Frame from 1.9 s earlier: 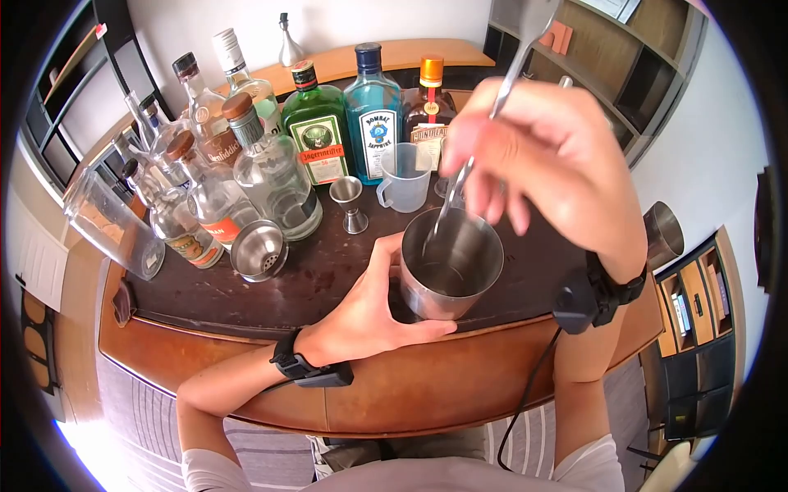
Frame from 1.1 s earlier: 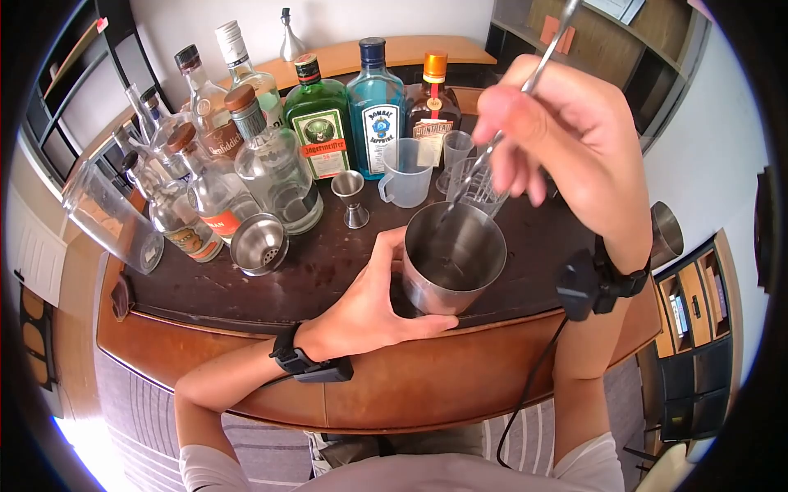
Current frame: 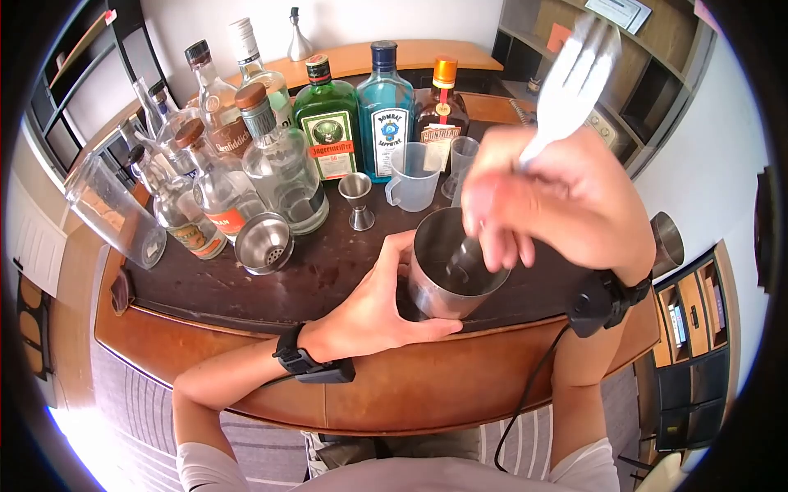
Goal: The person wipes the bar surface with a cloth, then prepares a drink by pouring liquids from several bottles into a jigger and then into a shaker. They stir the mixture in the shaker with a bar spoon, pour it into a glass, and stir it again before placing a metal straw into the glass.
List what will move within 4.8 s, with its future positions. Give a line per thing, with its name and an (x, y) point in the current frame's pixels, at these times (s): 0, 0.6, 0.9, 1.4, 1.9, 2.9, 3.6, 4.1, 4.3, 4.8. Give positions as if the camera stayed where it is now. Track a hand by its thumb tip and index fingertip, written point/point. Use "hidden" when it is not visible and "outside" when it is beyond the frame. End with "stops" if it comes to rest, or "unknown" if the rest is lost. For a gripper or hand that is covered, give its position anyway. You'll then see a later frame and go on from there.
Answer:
steel bar spoon with fork end: (512, 176) (500, 151) (494, 169) (497, 150) (529, 163) (561, 150) (598, 164) (565, 220) (575, 221) (503, 179)
right hand: (464, 178)/(482, 217) (500, 137)/(499, 154) (472, 155)/(471, 182) (488, 120)/(489, 157) (510, 127)/(517, 162) (595, 58)/(574, 87) (709, 120)/(665, 116) (556, 242)/(565, 215) (544, 232)/(557, 216) (478, 157)/(483, 195)

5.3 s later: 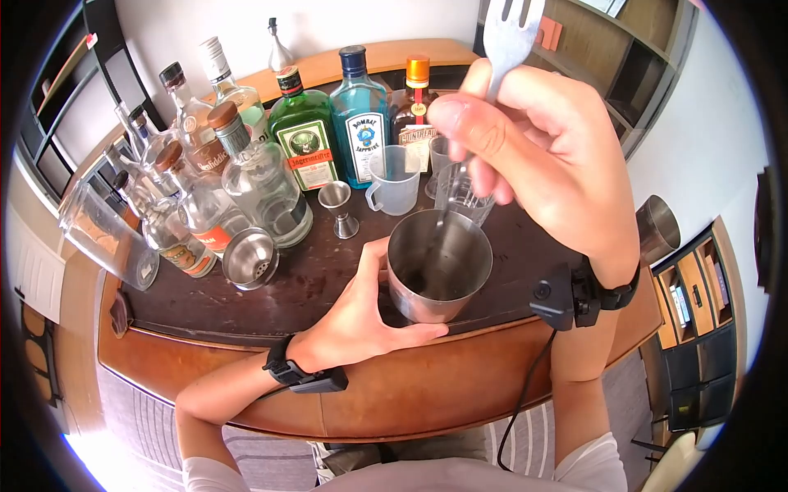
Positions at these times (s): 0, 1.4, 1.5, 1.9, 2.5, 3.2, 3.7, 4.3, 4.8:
steel bar spoon with fork end: (467, 162) (515, 228) (494, 190) (581, 137) (587, 141) (621, 95) (573, 94) (503, 90) (513, 87)
right hand: (436, 122)/(453, 155) (488, 189)/(502, 219) (498, 145)/(495, 185) (688, 43)/(641, 56) (688, 36)/(655, 57) (705, 57)/(677, 63) (591, 47)/(585, 74) (488, 50)/(505, 66) (496, 92)/(510, 104)

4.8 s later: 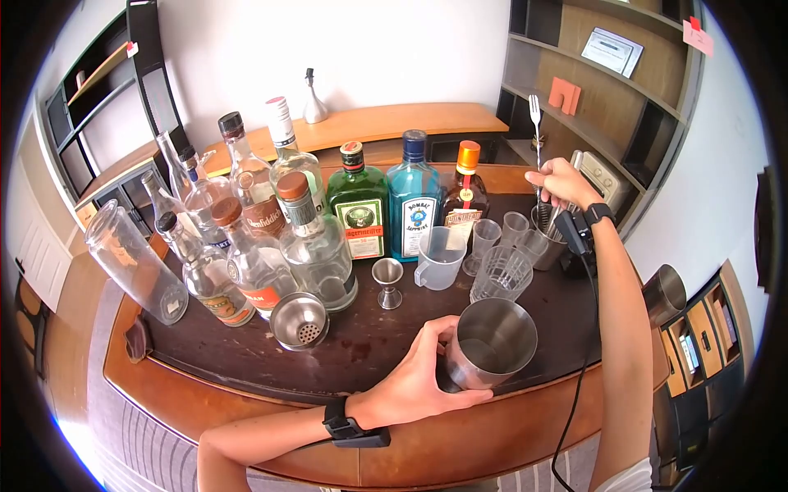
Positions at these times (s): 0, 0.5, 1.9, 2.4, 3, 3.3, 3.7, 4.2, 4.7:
domed steel shaker lid with strainer: (299, 321) (299, 321) (299, 321) (299, 321) (299, 321) (299, 321) (325, 327) (491, 245) (540, 298)
metal coil spring: (543, 212) (542, 203) (578, 262) (462, 331) stops
left hand: (485, 399)/(460, 317) (487, 399)/(461, 315) (486, 398)/(460, 313) (484, 397)/(461, 312) (344, 361)/(327, 312) (325, 354)/(298, 334) (347, 363)/(319, 358) (504, 290)/(489, 267) (421, 290)/(413, 271)
right hand: (531, 175)/(542, 186) (539, 190)/(546, 205) (598, 222)/(585, 223) (575, 264)/(567, 267) (662, 237)/(657, 183) (674, 243)/(666, 191) (679, 235)/(666, 195) (544, 315)/(550, 219) (601, 257)/(585, 242)

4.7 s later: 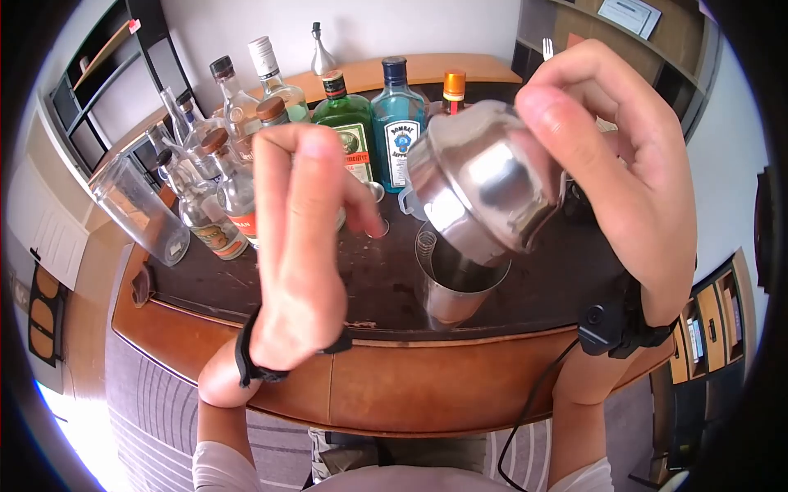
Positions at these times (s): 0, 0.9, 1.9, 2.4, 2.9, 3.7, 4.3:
steel cocktail shaker tin: (461, 273) (461, 273) (452, 284) (459, 278) (453, 299) (316, 383) (245, 328)
domed steel shaker lid with strainer: (486, 182) (468, 231) (465, 231) (462, 243) (479, 268) (366, 456) hidden
left hand: (314, 140)/(337, 146) (413, 213)/(415, 155) (456, 288)/(451, 193) (459, 339)/(434, 229) (464, 343)/(434, 266) (275, 306)/(301, 300) (201, 330)/(221, 296)
right hand: (540, 109)/(526, 104) (448, 216)/(472, 177) (444, 220)/(470, 198) (424, 190)/(469, 131) (385, 224)/(458, 235) outside/(281, 470) (171, 399)/(208, 368)

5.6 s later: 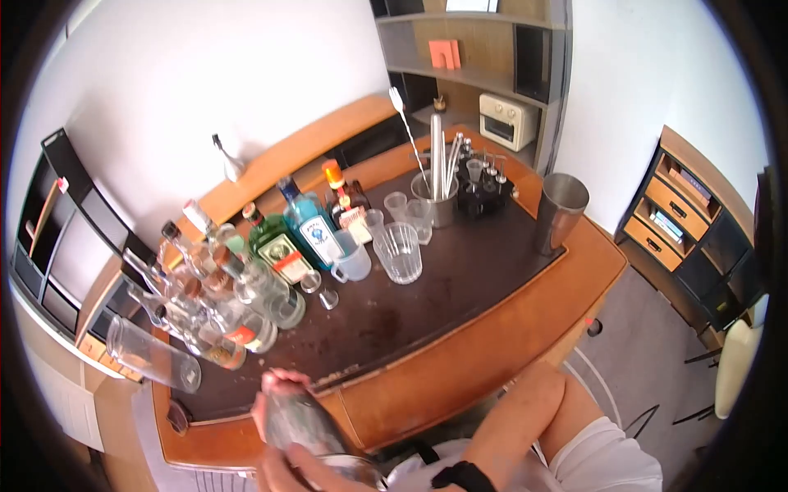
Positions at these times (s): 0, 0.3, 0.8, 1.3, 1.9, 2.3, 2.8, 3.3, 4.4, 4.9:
steel cocktail shaker tin: (302, 427) (282, 413) (310, 395) (320, 393) (297, 407) (300, 400) (299, 407) (313, 413) (303, 419) (316, 398)
domed steel shaker lid with strainer: (345, 475) (302, 454) (313, 404) (317, 410) (297, 440) (307, 423) (298, 425) (318, 441) (299, 453) (308, 420)
left hand: (263, 372)/(269, 358) (249, 374)/(255, 356) (263, 391)/(269, 370) (278, 398)/(285, 375) (269, 400)/(275, 369) (258, 403)/(271, 370) (249, 405)/(253, 373) (278, 394)/(280, 370) (270, 402)/(273, 385) (276, 406)/(281, 387)
right hand: (265, 488)/(284, 459) (256, 481)/(269, 452) (274, 446)/(282, 425) (263, 443)/(260, 414) (226, 445)/(188, 385) outside/(159, 437) (200, 460)/(164, 367) outside/(193, 408) (246, 476)/(230, 412) (249, 470)/(258, 422)

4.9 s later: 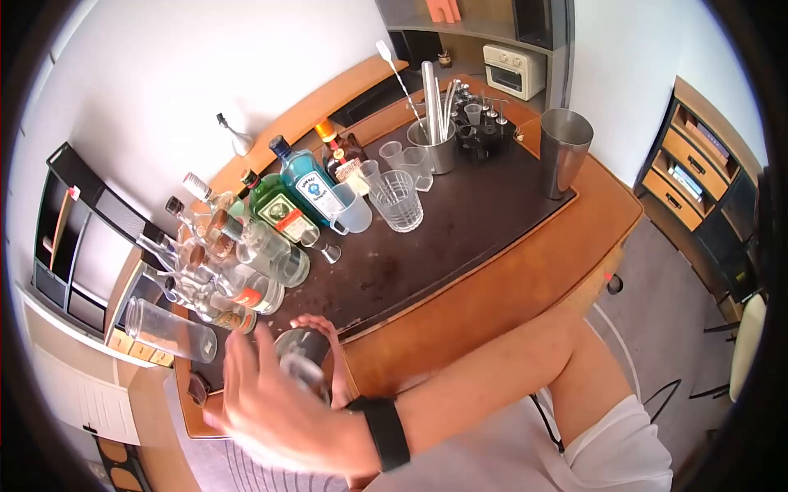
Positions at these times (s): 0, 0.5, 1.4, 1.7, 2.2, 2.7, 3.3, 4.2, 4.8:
steel cocktail shaker tin: (305, 351) (310, 334) (326, 328) (322, 324) (333, 322) (325, 330) (383, 262) (445, 174) (409, 175)
domed steel shaker lid with strainer: (298, 374) (302, 349) (305, 327) (300, 299) (290, 288) (284, 292) (373, 200) (443, 127) (406, 133)
left hand: (273, 362)/(277, 343) (275, 375)/(277, 355) (307, 343)/(318, 321) (314, 325)/(326, 302) (321, 330)/(332, 310) (308, 337)/(318, 316) (320, 324)/(326, 307) (308, 269)/(298, 255) (355, 256)/(383, 240)
right hand: (229, 421)/(241, 372) (268, 388)/(278, 367) (241, 368)/(261, 364) (198, 274)/(267, 291) (168, 161)/(214, 172) (297, 296)/(301, 245) (357, 259)/(384, 183) (426, 167)/(469, 117) (363, 209)/(359, 193)

